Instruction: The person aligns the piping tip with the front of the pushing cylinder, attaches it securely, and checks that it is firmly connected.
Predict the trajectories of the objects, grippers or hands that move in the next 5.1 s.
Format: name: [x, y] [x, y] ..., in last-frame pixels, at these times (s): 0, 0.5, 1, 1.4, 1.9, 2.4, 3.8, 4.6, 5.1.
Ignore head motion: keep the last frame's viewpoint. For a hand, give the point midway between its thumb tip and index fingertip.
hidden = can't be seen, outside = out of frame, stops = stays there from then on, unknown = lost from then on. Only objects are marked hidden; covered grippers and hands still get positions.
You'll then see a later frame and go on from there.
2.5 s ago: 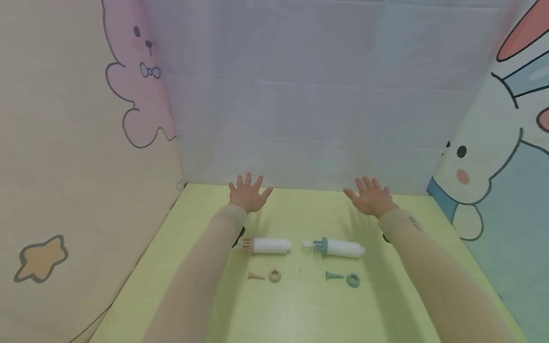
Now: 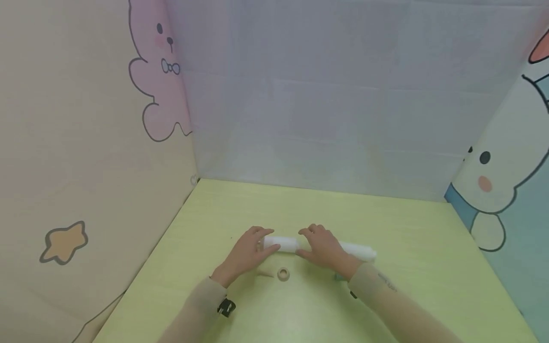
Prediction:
pink piping tip: [265, 273] [265, 273] [265, 273] [264, 273] [264, 272] [268, 269] [290, 257] [296, 255] [302, 250]
pink screw ring: [283, 274] [283, 274] [283, 274] [283, 273] [284, 272] [285, 266] [293, 257] [296, 255] [297, 254]
left hand: [274, 240] [271, 263] [263, 270] [260, 273] [260, 273] [263, 267] [287, 258] [290, 256] [293, 256]
right hand: [296, 243] [286, 263] [282, 273] [280, 276] [280, 275] [282, 265] [291, 257] stops

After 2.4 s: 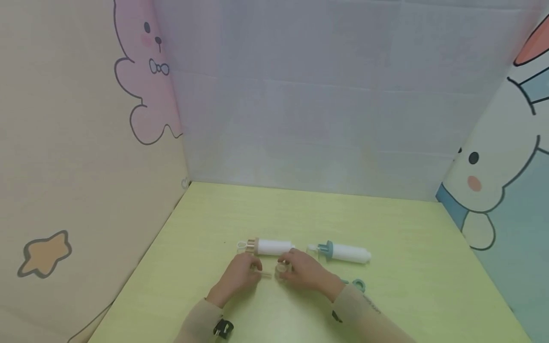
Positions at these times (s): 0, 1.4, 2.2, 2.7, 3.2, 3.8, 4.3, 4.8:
pink piping tip: [263, 274] [285, 261] [292, 259] [298, 254] stops
pink screw ring: [280, 271] [288, 261] [291, 258] [293, 258] stops
left hand: [258, 272] [282, 262] [285, 261] [288, 260] [290, 260] [293, 258] stops
right hand: [277, 269] [286, 262] [288, 260] [290, 260] stops

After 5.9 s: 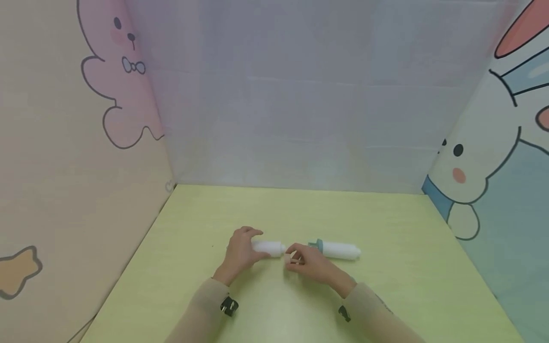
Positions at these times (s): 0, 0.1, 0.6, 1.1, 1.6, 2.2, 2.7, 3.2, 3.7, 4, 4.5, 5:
pink piping tip: [293, 256] [293, 257] [293, 257] [292, 257] [295, 256] [300, 251] stops
pink screw ring: [287, 259] [287, 259] [287, 260] [286, 260] [289, 258] [294, 251] stops
left hand: [265, 245] [265, 246] [264, 250] [263, 251] [263, 253] [264, 252] [267, 254] stops
right hand: [284, 262] [284, 261] [284, 261] [282, 261] [285, 260] [290, 253] stops

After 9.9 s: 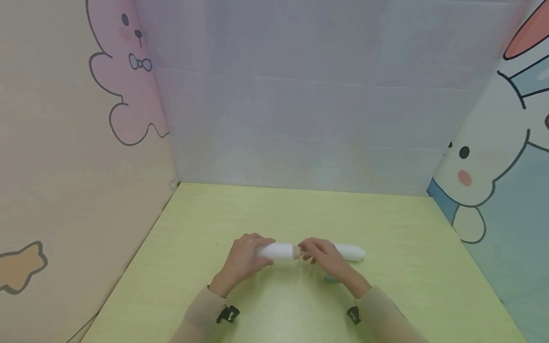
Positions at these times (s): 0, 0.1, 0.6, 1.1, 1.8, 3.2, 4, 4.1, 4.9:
pink piping tip: [305, 252] [305, 253] [307, 253] [308, 254] hidden [308, 253] [305, 255] [304, 255] [292, 254]
pink screw ring: [296, 252] [296, 252] [298, 252] [299, 253] [299, 253] [299, 252] [296, 253] [296, 254] [283, 253]
left hand: [272, 253] [272, 253] [273, 252] [274, 253] [275, 253] [275, 253] [273, 255] [272, 255] [260, 253]
right hand: [300, 245] [299, 245] [296, 252] [295, 256] [299, 252] [296, 254] [293, 256] [293, 256] [280, 254]

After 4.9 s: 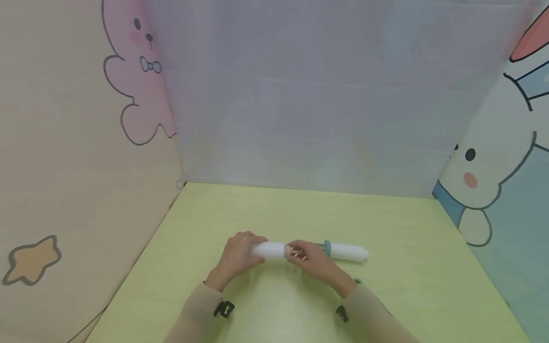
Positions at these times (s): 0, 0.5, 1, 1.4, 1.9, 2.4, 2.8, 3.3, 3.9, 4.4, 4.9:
pink piping tip: [296, 252] [289, 254] stops
pink screw ring: [287, 252] [281, 253] [276, 255] [275, 256] [277, 254] stops
left hand: [265, 252] [258, 253] [255, 254] [253, 253] [255, 252] [255, 250] [255, 250] [255, 249] [279, 246] [310, 263] [322, 273]
right hand: [285, 253] [278, 253] [275, 255] [274, 255] [276, 254] [277, 254] [278, 254] [279, 253] [291, 247] [319, 246] [341, 268]

